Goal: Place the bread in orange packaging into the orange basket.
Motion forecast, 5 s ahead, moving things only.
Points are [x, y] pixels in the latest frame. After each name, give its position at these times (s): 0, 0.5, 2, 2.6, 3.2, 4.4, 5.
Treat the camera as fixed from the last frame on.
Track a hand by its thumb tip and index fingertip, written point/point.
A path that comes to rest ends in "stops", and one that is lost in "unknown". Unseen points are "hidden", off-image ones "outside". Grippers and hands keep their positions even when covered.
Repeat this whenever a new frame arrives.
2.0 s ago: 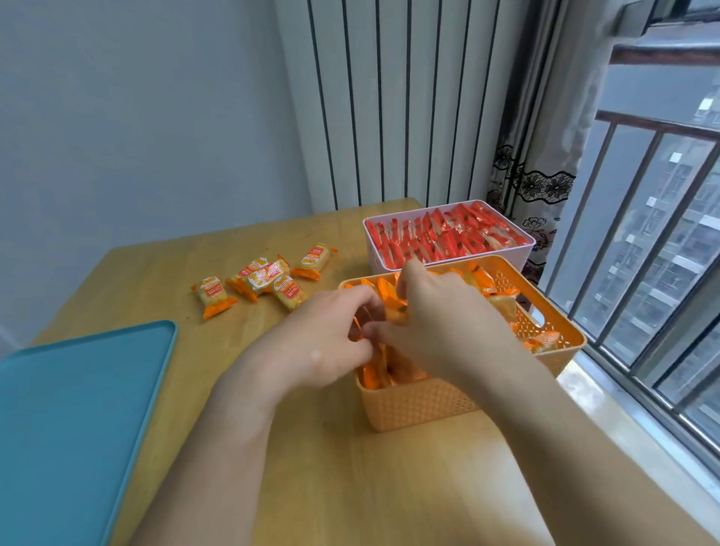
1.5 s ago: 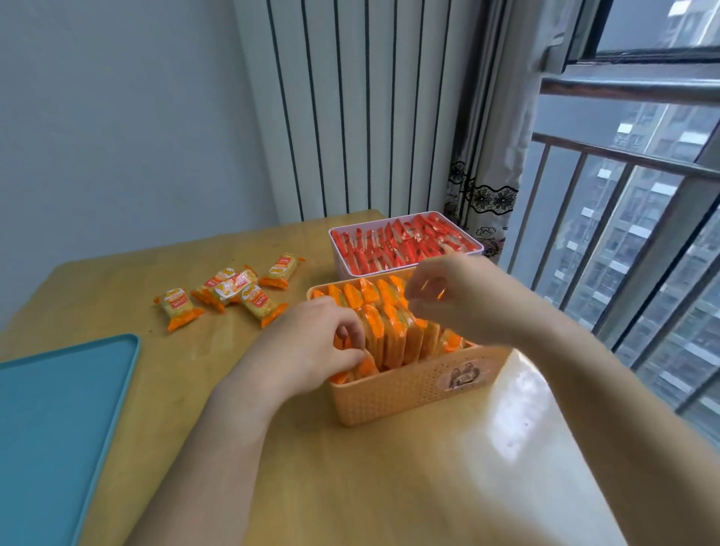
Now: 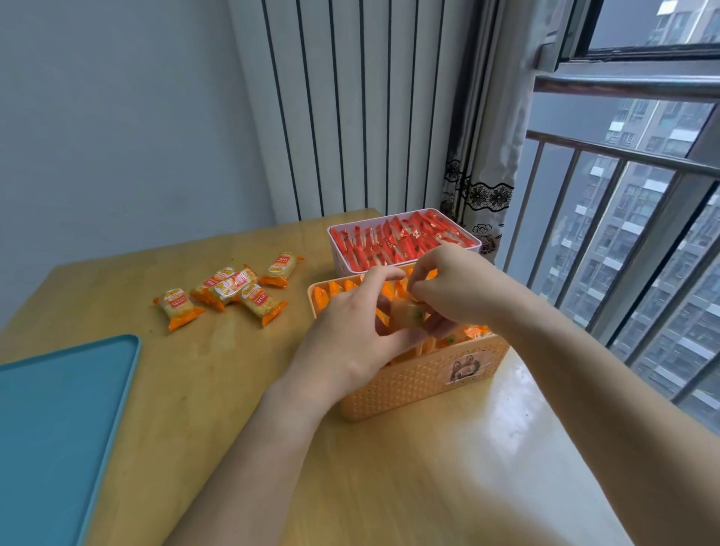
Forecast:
left hand: [431, 326]/[410, 273] [396, 343]/[394, 329] [400, 334]/[394, 302] [398, 324]/[415, 335] [436, 331]/[434, 286] [433, 334]/[430, 291] [407, 316]/[426, 289]
right hand: [422, 286]/[408, 297] [465, 330]/[455, 339] [427, 318]/[414, 285] [462, 291]/[447, 275] [467, 288]/[464, 285] [454, 332]/[459, 325] [449, 334]/[448, 305]

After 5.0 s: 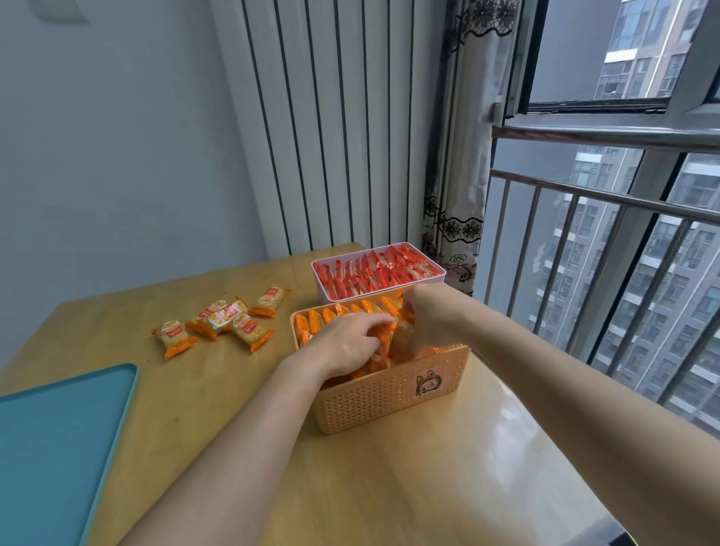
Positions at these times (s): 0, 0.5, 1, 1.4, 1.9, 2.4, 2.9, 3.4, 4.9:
bunch of orange bread packets: [223, 320] [223, 320] [223, 320] [219, 318] [234, 315] [221, 347] [208, 346] [345, 317] [377, 322]
left hand: [376, 337]/[393, 314] [352, 321]/[363, 305] [203, 351]/[213, 335] [192, 329]/[190, 321] [220, 305]/[198, 293] [223, 318]/[202, 336] [206, 312]/[216, 320] [349, 285]/[321, 300] [371, 334]/[396, 304]
right hand: [411, 351]/[412, 327] [394, 345]/[404, 351] [250, 311]/[254, 325] [238, 330]/[246, 321] [242, 305]/[253, 298] [235, 335]/[239, 336] [209, 301]/[224, 309] [330, 263]/[349, 290] [424, 312]/[417, 296]

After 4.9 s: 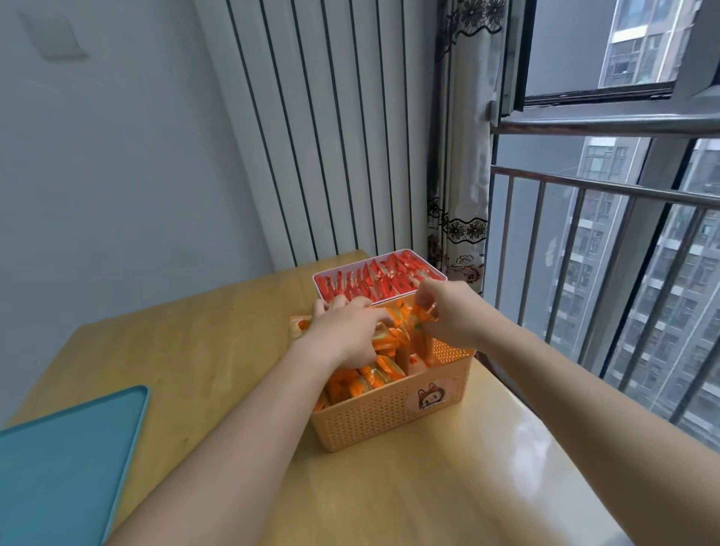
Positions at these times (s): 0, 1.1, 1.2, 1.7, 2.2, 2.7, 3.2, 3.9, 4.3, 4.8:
orange bread packet: [419, 319] [421, 300] [422, 307] [417, 349] hidden hidden hidden hidden hidden hidden
orange bread packet: hidden [356, 326] [356, 326] [356, 326] [372, 309] [430, 337] hidden hidden hidden hidden
orange bread packet: hidden hidden hidden hidden hidden hidden [378, 306] [416, 304] [442, 332] [452, 343]
orange bread packet: [300, 328] [300, 328] [300, 328] [300, 328] [300, 328] [300, 328] [300, 328] [300, 328] [325, 317] [354, 305]
left hand: [371, 348]/[396, 316] [352, 296]/[365, 275] [333, 297]/[340, 284] [353, 334]/[324, 309] [378, 309]/[347, 282] [374, 315]/[365, 290] [400, 320]/[393, 303] [430, 315]/[409, 303] [350, 309]/[339, 294] [361, 326]/[338, 275]
right hand: [424, 323]/[416, 307] [431, 297]/[419, 278] [436, 302]/[420, 290] [435, 336]/[403, 352] [389, 281]/[391, 293] [435, 331]/[413, 300] [429, 299]/[418, 291] [407, 286]/[401, 281] [443, 337]/[429, 307] [437, 312]/[440, 320]

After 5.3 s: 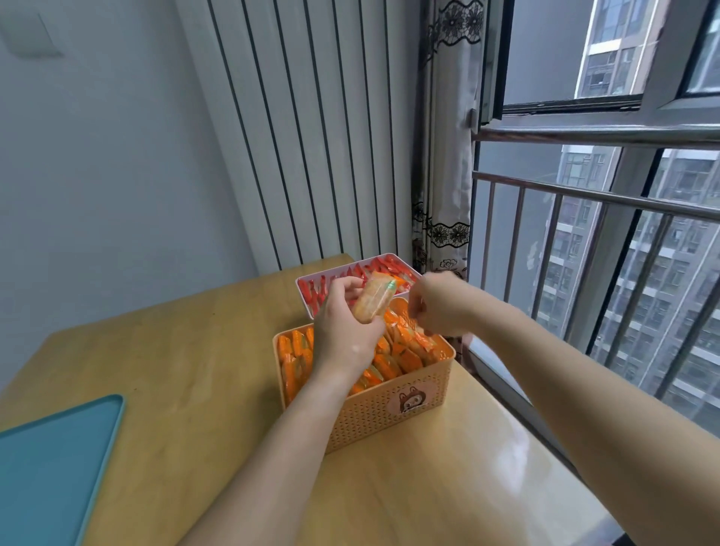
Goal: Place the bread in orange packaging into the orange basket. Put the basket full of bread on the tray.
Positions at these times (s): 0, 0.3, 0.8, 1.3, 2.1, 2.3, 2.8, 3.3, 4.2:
orange plastic basket: [366, 381] [366, 381] [366, 381] [366, 381] [366, 381] [365, 377] [315, 381] [38, 463] outside
orange bread packet: [374, 297] [399, 291] [424, 283] [421, 296] hidden hidden hidden hidden hidden
left hand: [382, 315]/[362, 279] [411, 306]/[387, 271] [401, 325]/[414, 318] [391, 323]/[400, 319] [354, 323]/[339, 303] [319, 325]/[286, 305] [257, 342]/[258, 351] outside outside
right hand: [423, 313]/[413, 316] [398, 254]/[416, 285] [426, 279]/[420, 255] [404, 269]/[427, 288] [404, 322]/[415, 298] [407, 318]/[423, 319] [363, 320]/[372, 337] [128, 384]/[142, 407] [77, 402]/[77, 425]

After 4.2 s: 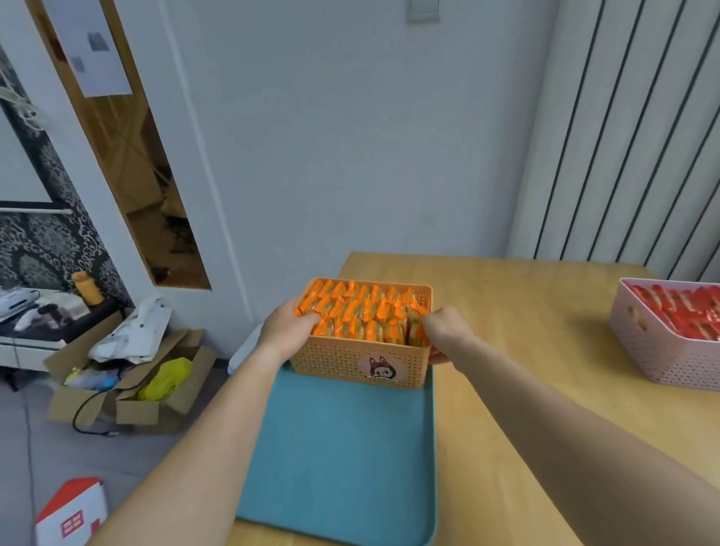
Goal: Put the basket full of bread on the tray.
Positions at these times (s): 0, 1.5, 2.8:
pink basket of red packets: [681, 331] [705, 342] [331, 429]
left hand: [318, 315]/[319, 314] [651, 323]/[664, 338] [223, 426]/[237, 438]
right hand: [428, 317]/[420, 335] outside [432, 406]/[426, 422]

